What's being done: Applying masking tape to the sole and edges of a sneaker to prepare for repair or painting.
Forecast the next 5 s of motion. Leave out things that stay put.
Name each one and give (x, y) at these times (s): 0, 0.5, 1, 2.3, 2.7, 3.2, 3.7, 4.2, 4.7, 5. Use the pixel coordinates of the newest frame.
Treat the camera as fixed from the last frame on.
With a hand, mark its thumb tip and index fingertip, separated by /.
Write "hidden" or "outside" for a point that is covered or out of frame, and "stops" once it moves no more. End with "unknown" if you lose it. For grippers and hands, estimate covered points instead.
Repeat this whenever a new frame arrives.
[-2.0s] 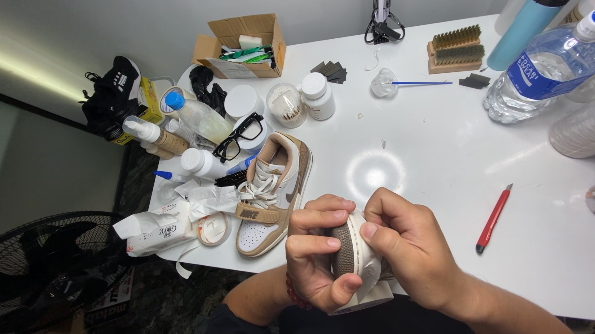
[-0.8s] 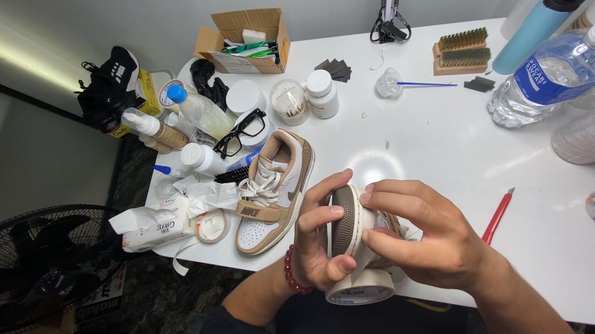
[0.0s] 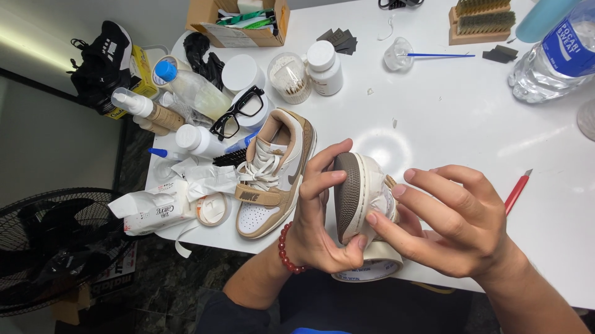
white and tan Nike sneaker: (366, 199) (364, 195) (365, 189) (366, 187) (359, 184) (354, 176) (344, 154) (343, 153) stops
roll of masking tape: (368, 263) (370, 269) (371, 258) (368, 249) (357, 250) (359, 237) (359, 209) (377, 223) (370, 230) (369, 234)
left hand: (360, 234)/(340, 172) (366, 229)/(336, 167) (367, 226)/(337, 159) (353, 227)/(337, 159) (353, 205)/(326, 156) (359, 185)/(324, 145) (351, 160)/(312, 121) (351, 161)/(316, 121) (345, 155)/(309, 116) (343, 156)/(307, 116)
right hand: (405, 198)/(370, 215) (382, 206)/(365, 221) (367, 217)/(385, 192) (365, 225)/(384, 178) (364, 219)/(382, 184) (364, 215)/(378, 182) (342, 219)/(359, 184) (374, 226)/(355, 172) (364, 212)/(346, 170) (362, 217)/(343, 173)

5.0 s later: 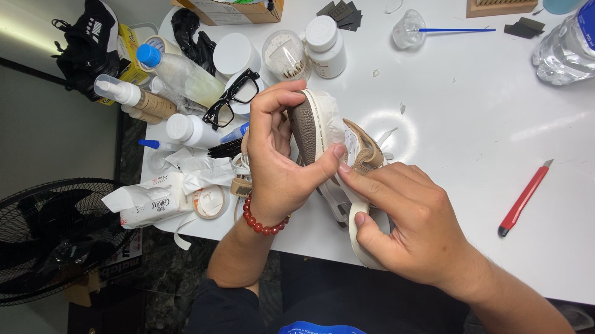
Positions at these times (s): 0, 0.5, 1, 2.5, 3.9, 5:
white and tan Nike sneaker: (337, 144) (337, 147) (342, 145) (359, 140) (361, 144) (351, 143)
roll of masking tape: (368, 236) (369, 240) (355, 232) (358, 220) (365, 229) (452, 199)
left hand: (341, 149)/(299, 104) (335, 143)/(294, 100) (341, 147)/(296, 97) (333, 163)/(282, 129) (341, 170)/(285, 137) (319, 155)/(269, 118)
right hand: (362, 217)/(340, 168) (355, 208)/(337, 167) (351, 208)/(340, 166) (346, 185)/(349, 184) (349, 187)/(356, 177) (469, 159)/(478, 152)

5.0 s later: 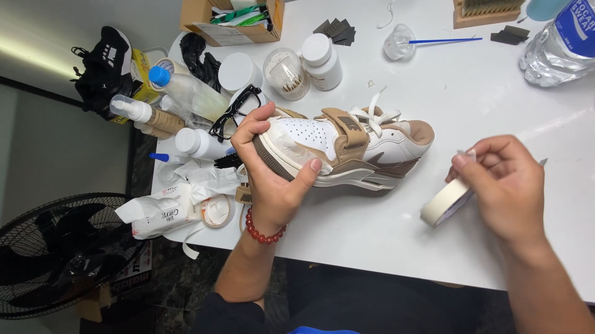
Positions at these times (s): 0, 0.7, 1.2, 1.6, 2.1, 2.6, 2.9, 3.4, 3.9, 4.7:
white and tan Nike sneaker: (344, 148) (342, 175) (350, 173) (351, 175) (352, 171) (356, 174) (357, 173) (356, 176) (357, 176) (359, 179)
roll of masking tape: (447, 202) (446, 191) (461, 191) stops
left hand: (315, 160)/(267, 127) (313, 164)/(283, 114) (347, 178)/(318, 114) (351, 202)/(318, 121) (341, 208)/(318, 121) (342, 223)/(326, 136) (338, 229)/(328, 142) (332, 238)/(326, 150) (327, 243)/(328, 154) (332, 235)/(329, 150)
right hand: (459, 162)/(467, 156) (437, 149)/(456, 128) (349, 192)/(356, 139) (351, 200)/(356, 146) (347, 195)/(363, 143) (359, 195)/(369, 152) (352, 203)/(371, 160) (349, 205)/(375, 162) (352, 201)/(381, 164) (354, 202)/(378, 170)

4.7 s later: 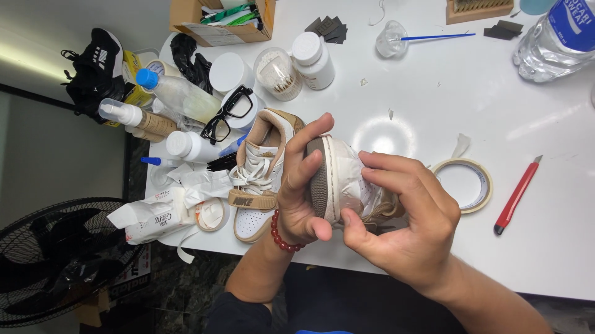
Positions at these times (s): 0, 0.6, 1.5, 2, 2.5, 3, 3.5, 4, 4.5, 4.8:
white and tan Nike sneaker: (351, 184) (361, 254) (365, 235) (365, 227) (367, 240) (374, 265) (365, 256) (346, 244) (354, 240) (354, 240)
roll of masking tape: (462, 186) (462, 186) (462, 186) (462, 186) (462, 186) (457, 200) (441, 261) (439, 293) (411, 309) (419, 328)
left hand: (326, 243)/(318, 155) (334, 230)/(333, 128) (341, 179)/(378, 159) (344, 181)/(375, 157) (348, 182)/(378, 162) (365, 186)/(380, 172) (354, 183)/(362, 163) (347, 211)/(350, 199) (372, 247)/(367, 244) (374, 270)/(365, 266)
right hand: (347, 207)/(371, 174) (364, 179)/(378, 150) (393, 186)/(390, 179) (388, 196)/(387, 187) (363, 259)/(373, 221) (454, 162)/(479, 161) (478, 220)/(465, 223) (392, 237)/(387, 250) (387, 264)/(380, 261) (386, 286)/(379, 283)

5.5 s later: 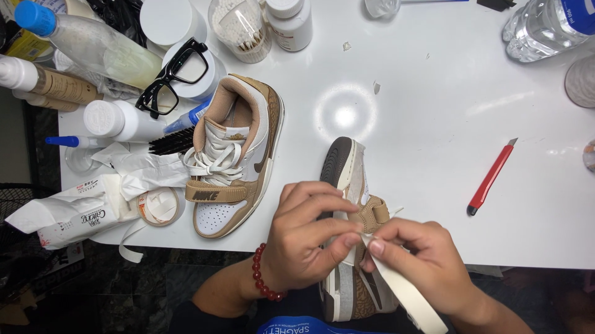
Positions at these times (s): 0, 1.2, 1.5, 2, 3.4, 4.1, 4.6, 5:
roll of masking tape: (411, 297) (414, 271) (405, 277) (405, 291) (412, 304) (444, 228) hidden hidden
red utility knife: (491, 177) (491, 177) (491, 177) (491, 177) (491, 177) (491, 177) (491, 177) (494, 161)
left hand: (358, 236)/(356, 227) (339, 200)/(340, 193) (341, 204)/(343, 194) (347, 218)/(344, 202) (352, 242)/(355, 236) (463, 289)/(461, 202) (447, 177)/(455, 166) (426, 144)/(423, 146)
right hand: (373, 250)/(366, 260) (362, 196)/(360, 225) (360, 199)/(364, 228) (374, 222)/(365, 237) (371, 256)/(361, 256) (473, 178)/(470, 175) (495, 157)/(495, 145) (483, 173)/(501, 154)

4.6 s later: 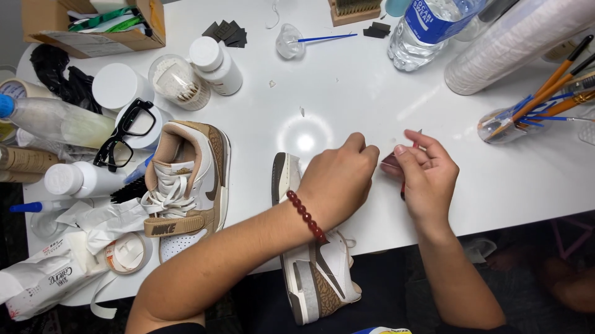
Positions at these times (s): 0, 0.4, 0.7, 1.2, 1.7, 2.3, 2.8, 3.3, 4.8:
red utility knife: (409, 167) (411, 151) (396, 178) (389, 176) (366, 169) (364, 169) hidden hidden (397, 146)
left hand: (361, 173)/(365, 162) (350, 150)/(348, 152) (339, 149)/(336, 151) (337, 149)/(330, 152) (336, 150)/(331, 151) (341, 152)/(335, 154) (343, 156)/(335, 157) (340, 151)/(332, 153) (316, 175)/(342, 154)
right hand: (400, 147)/(399, 138) (407, 164)/(416, 145) (400, 176)/(394, 155) (385, 169)/(380, 167) (362, 173)/(361, 152) (358, 167)/(358, 156) (358, 177)/(361, 183) (360, 182)/(360, 162) (384, 155)/(396, 125)

